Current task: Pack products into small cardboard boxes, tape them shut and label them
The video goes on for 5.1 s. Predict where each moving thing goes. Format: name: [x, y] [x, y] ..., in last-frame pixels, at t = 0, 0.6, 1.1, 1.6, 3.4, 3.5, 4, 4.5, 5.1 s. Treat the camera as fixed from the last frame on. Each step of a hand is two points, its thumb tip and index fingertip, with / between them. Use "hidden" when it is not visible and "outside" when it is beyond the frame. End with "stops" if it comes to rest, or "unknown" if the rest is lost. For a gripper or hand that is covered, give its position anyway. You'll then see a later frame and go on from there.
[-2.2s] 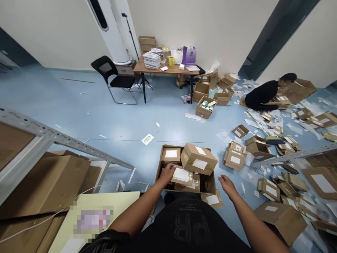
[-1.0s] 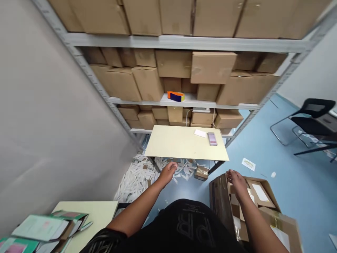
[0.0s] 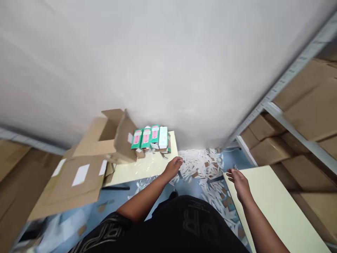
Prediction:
small green and pink product box: [137, 138] [137, 138] [137, 138] [137, 137] [171, 173] [182, 183] [267, 219] [283, 207] [285, 199]
left hand: [182, 160]/[183, 161] [143, 167]/[141, 162] [138, 146]/[135, 141] [141, 148]/[134, 139] [158, 184]/[164, 160] [169, 198]/[181, 173] [259, 238]/[260, 217] [261, 205]/[272, 194] [276, 190]/[283, 189]
right hand: [232, 169]/[229, 170] [179, 155]/[180, 156] [162, 161]/[164, 163] [168, 153]/[169, 155] [164, 183]/[170, 170] [175, 194]/[180, 181] [270, 241]/[275, 210] [272, 211]/[285, 205] [277, 202]/[291, 200]

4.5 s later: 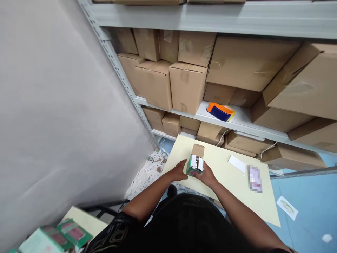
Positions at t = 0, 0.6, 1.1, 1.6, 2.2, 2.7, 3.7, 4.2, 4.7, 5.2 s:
small green and pink product box: [195, 164] [194, 157] [195, 160] [196, 160] [193, 154] stops
white thermos bottle: hidden [193, 161] [193, 161] [195, 161] [190, 149] [198, 150] [211, 159] [203, 158] [191, 160] [190, 165]
left hand: [189, 178]/[189, 160] [187, 157]/[189, 152] [191, 162]/[193, 161] [195, 165]/[196, 158] [186, 143]/[184, 134] [199, 143]/[198, 140] [222, 156]/[216, 149] [209, 156]/[203, 147] [194, 161]/[190, 149] [189, 160]/[196, 160]
right hand: [195, 173]/[196, 160] [193, 162]/[197, 152] [201, 164]/[200, 153] [195, 169]/[197, 154] [207, 157]/[210, 148] [203, 161]/[208, 151] [223, 171]/[214, 167] [204, 176]/[206, 164] [187, 173]/[192, 166] [193, 159]/[195, 150]

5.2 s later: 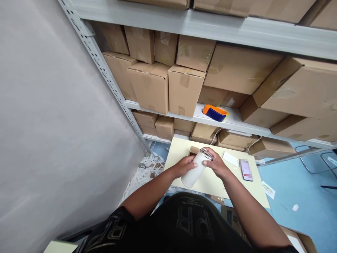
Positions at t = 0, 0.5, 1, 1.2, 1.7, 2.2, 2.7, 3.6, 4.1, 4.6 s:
small green and pink product box: [194, 151] [191, 160] [194, 159] [194, 159] [197, 161] [197, 160] [198, 161] [202, 160] stops
white thermos bottle: [196, 168] [201, 152] [201, 147] [201, 148] [205, 152] [205, 154] [200, 160] hidden hidden hidden
left hand: [198, 164]/[202, 162] [187, 157]/[187, 158] [190, 157]/[189, 160] [190, 158]/[190, 160] [192, 159]/[191, 162] [192, 158]/[191, 161] [193, 160]/[193, 163] [197, 165]/[202, 161] [203, 151]/[203, 147] [199, 163]/[200, 162]
right hand: [203, 162]/[201, 152] [203, 152]/[208, 143] [203, 147]/[208, 141] [204, 150]/[209, 142] [207, 155]/[213, 146] [206, 157]/[210, 147] [201, 166]/[198, 154] [205, 170]/[204, 160] [206, 165]/[206, 159] [205, 164]/[204, 161]

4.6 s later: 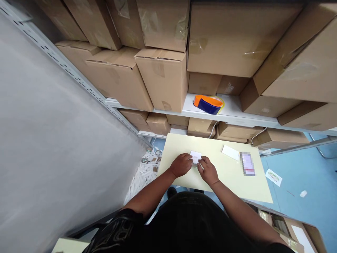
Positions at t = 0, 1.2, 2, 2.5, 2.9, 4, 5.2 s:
small green and pink product box: [195, 158] [178, 138] stops
orange and blue tape dispenser: [209, 105] [209, 105] [209, 105] [209, 105] [209, 105] [214, 123] [225, 175]
left hand: [192, 164]/[193, 163] [177, 145]/[174, 137] [169, 171]/[171, 169] [174, 177]/[175, 175] [182, 185]/[183, 183] [179, 186]/[180, 183] [183, 195]/[184, 193]
right hand: [199, 164]/[197, 161] [178, 147]/[182, 139] [203, 170]/[203, 166] [207, 168]/[205, 166] [210, 169]/[208, 168] [226, 133]/[225, 127] [213, 175]/[210, 173]

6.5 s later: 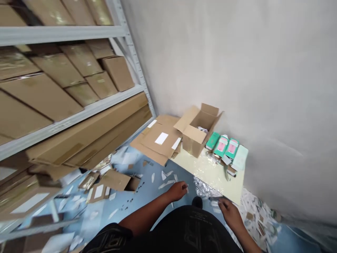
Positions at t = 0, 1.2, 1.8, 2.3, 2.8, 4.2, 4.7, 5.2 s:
brown cardboard carton with white labels: [159, 138] [152, 131] [150, 130] [122, 96] [145, 84] hidden hidden hidden
left hand: [186, 191]/[188, 189] [146, 137]/[146, 137] [145, 132]/[145, 134] [116, 115]/[121, 117] [114, 117]/[118, 120] outside outside outside
right hand: [219, 202]/[217, 203] [167, 142]/[169, 146] [169, 144]/[172, 144] [167, 154]/[172, 153] [180, 138]/[191, 132] unknown

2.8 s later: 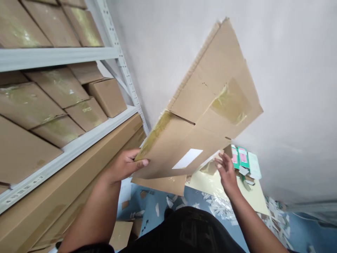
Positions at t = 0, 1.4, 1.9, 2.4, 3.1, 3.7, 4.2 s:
brown cardboard carton with white labels: [197, 119] outside hidden hidden outside hidden outside
left hand: [148, 162]/[147, 161] outside outside outside outside outside outside

